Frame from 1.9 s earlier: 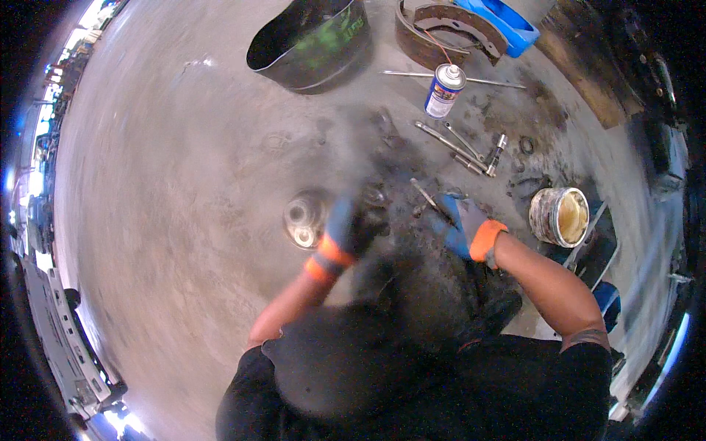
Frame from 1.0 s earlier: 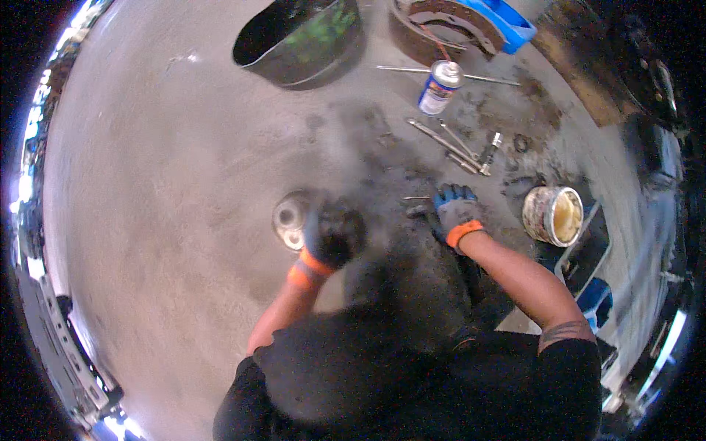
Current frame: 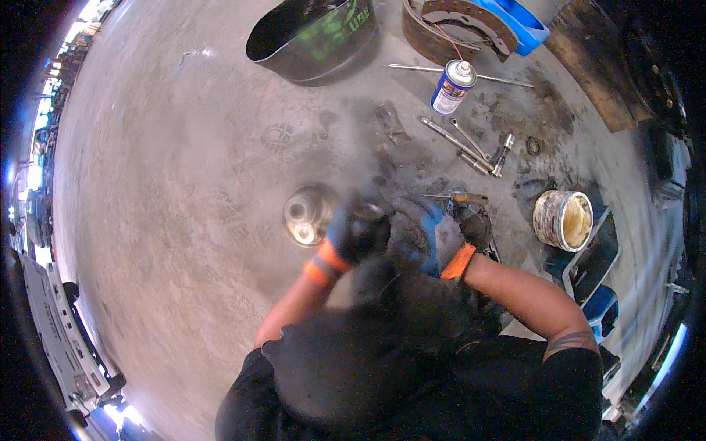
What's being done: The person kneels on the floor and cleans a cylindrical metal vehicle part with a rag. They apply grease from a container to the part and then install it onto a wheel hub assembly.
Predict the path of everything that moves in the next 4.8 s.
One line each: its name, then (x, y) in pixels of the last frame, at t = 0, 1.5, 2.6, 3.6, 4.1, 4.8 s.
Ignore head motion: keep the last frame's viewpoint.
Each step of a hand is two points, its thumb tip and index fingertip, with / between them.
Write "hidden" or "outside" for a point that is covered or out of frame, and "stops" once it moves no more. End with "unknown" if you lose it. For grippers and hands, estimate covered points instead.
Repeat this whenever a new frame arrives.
cylindrical metal brake cylinder housing: (372, 217) (405, 221) (387, 223) (396, 192) (396, 202) (401, 207)
left hand: (358, 196)/(380, 211) (391, 203)/(400, 196) (420, 242)/(402, 201) (394, 206)/(398, 185) (403, 246)/(406, 241) (423, 237)/(430, 225)
right hand: (389, 239)/(391, 195) (402, 224)/(413, 189) (394, 242)/(400, 198) (408, 210)/(412, 185) (416, 218)/(412, 194) (420, 205)/(413, 193)

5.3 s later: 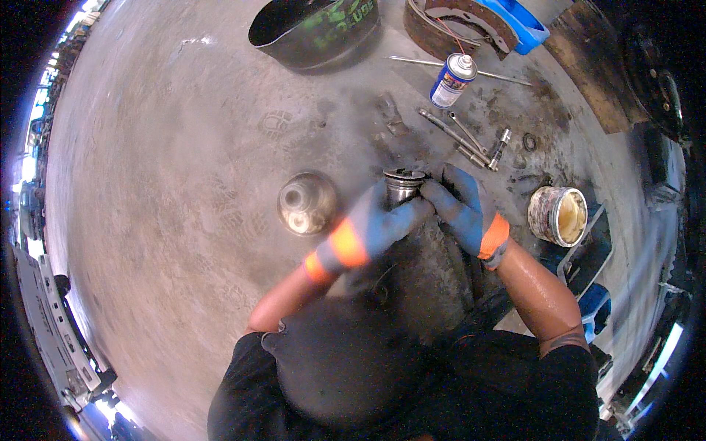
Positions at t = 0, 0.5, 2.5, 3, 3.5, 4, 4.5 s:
cylindrical metal brake cylinder housing: (403, 191) (402, 193) (385, 194) (398, 192) (402, 193) stops
left hand: (423, 207)/(428, 191) (418, 215)/(418, 183) (367, 168)/(388, 173) (408, 212)/(420, 184) (414, 206)/(423, 181) (422, 202)/(412, 176) (430, 208)/(407, 163)

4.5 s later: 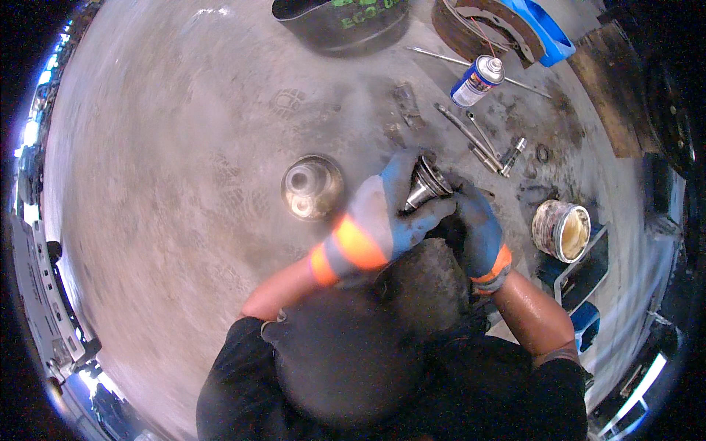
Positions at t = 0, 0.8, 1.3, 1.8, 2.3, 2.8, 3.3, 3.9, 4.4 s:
cylindrical metal brake cylinder housing: (425, 187) (424, 191) (416, 185) (415, 185) (415, 186) (418, 185) (409, 198) (416, 192) (414, 190)
left hand: (449, 209)/(431, 159) (448, 220)/(437, 160) (433, 200)/(421, 173) (443, 201)/(423, 166) (449, 207)/(427, 163) (433, 206)/(426, 163) (413, 207)/(418, 173) (426, 200)/(418, 170) (416, 192)/(416, 162)
right hand: (453, 194)/(433, 175) (453, 204)/(434, 181) (453, 204)/(440, 179) (448, 208)/(440, 181) (445, 211)/(440, 183) (452, 209)/(449, 180) (437, 238)/(437, 201) (440, 221)/(442, 189) (438, 218)/(441, 188)

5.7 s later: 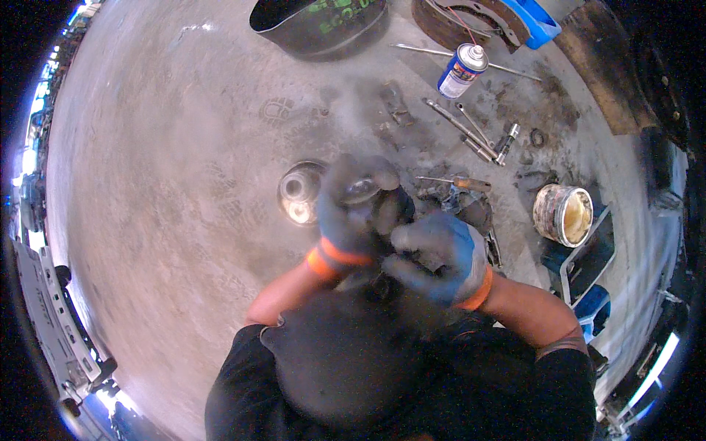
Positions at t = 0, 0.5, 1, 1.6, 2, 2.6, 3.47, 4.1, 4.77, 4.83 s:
cylindrical metal brake cylinder housing: (377, 202) (368, 212) (369, 213) (369, 205) (368, 204) (377, 192) (389, 200) (409, 207) (402, 211) (402, 211)
small shiny metal piston: hidden hidden hidden hidden hidden hidden hidden (428, 209) (449, 189) (456, 184)
left hand: (345, 165)/(380, 183) (341, 162)/(360, 189) (347, 167)/(369, 196) (350, 162)/(383, 192) (347, 162)/(379, 189) (350, 159)/(380, 173) (390, 183)/(402, 181) (416, 226)/(414, 220) (391, 220)/(396, 202) (398, 216)/(402, 198)
right hand: (396, 274)/(394, 248) (387, 290)/(382, 272) (388, 293)/(384, 273) (388, 291)/(383, 267) (386, 290)/(383, 264) (391, 265)/(392, 229) (388, 243)/(397, 204) (413, 233)/(414, 191) (449, 208)/(453, 166) (461, 195)/(462, 159)

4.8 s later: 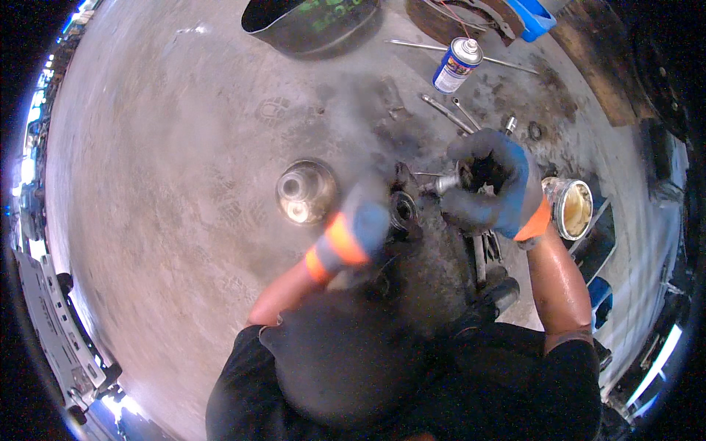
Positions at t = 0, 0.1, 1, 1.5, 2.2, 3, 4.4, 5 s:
cylindrical metal brake cylinder housing: (402, 207) (402, 207) (403, 190) (399, 195) (399, 180) (404, 174) (411, 172) (413, 170)
small shiny metal piston: (448, 184) (455, 179) (456, 167) (454, 166) stops
left hand: (390, 217)/(396, 199) (398, 212)/(402, 194) (405, 181)/(402, 182) (408, 185)/(419, 162) (376, 162)/(411, 159) (427, 196)/(414, 152) (422, 193)/(404, 155) (414, 180)/(405, 154)
right hand: (449, 203)/(452, 161) (460, 190)/(461, 153) (464, 143)/(449, 151) (461, 141)/(444, 151) (458, 147)/(439, 153) (463, 144)/(443, 150) stops

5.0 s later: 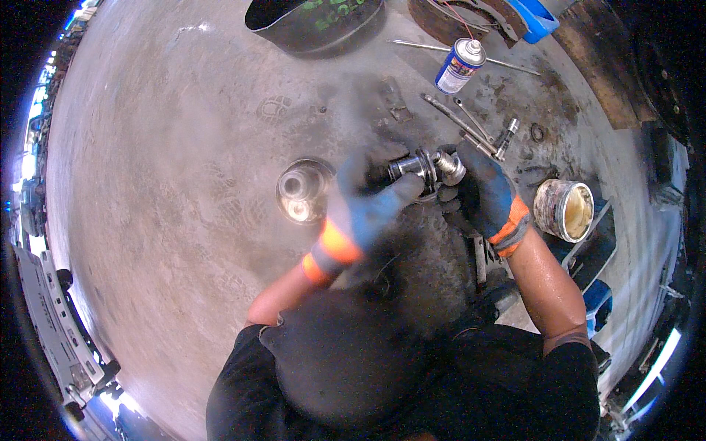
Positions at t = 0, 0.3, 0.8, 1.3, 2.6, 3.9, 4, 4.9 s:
cylindrical metal brake cylinder housing: (413, 171) (411, 172) (417, 186) (496, 101) (618, 191) (630, 201) stops
small shiny metal piston: (450, 166) (449, 166) (451, 166) (560, 135) (634, 178) (640, 191) (639, 191) (638, 199)
left hand: (414, 181)/(405, 155) (404, 184)/(401, 155) (396, 174)/(424, 155) (465, 52)/(495, 68) (616, 170)/(617, 152) (637, 182)/(629, 169) (637, 182)/(628, 169) (640, 190)/(633, 177)
right hand: (462, 140)/(440, 153) (464, 142)/(441, 155) (466, 139)/(440, 151) (590, 91)/(540, 98) (644, 186)/(638, 153) (649, 198)/(643, 163) (648, 198)/(642, 163) (643, 202)/(641, 168)

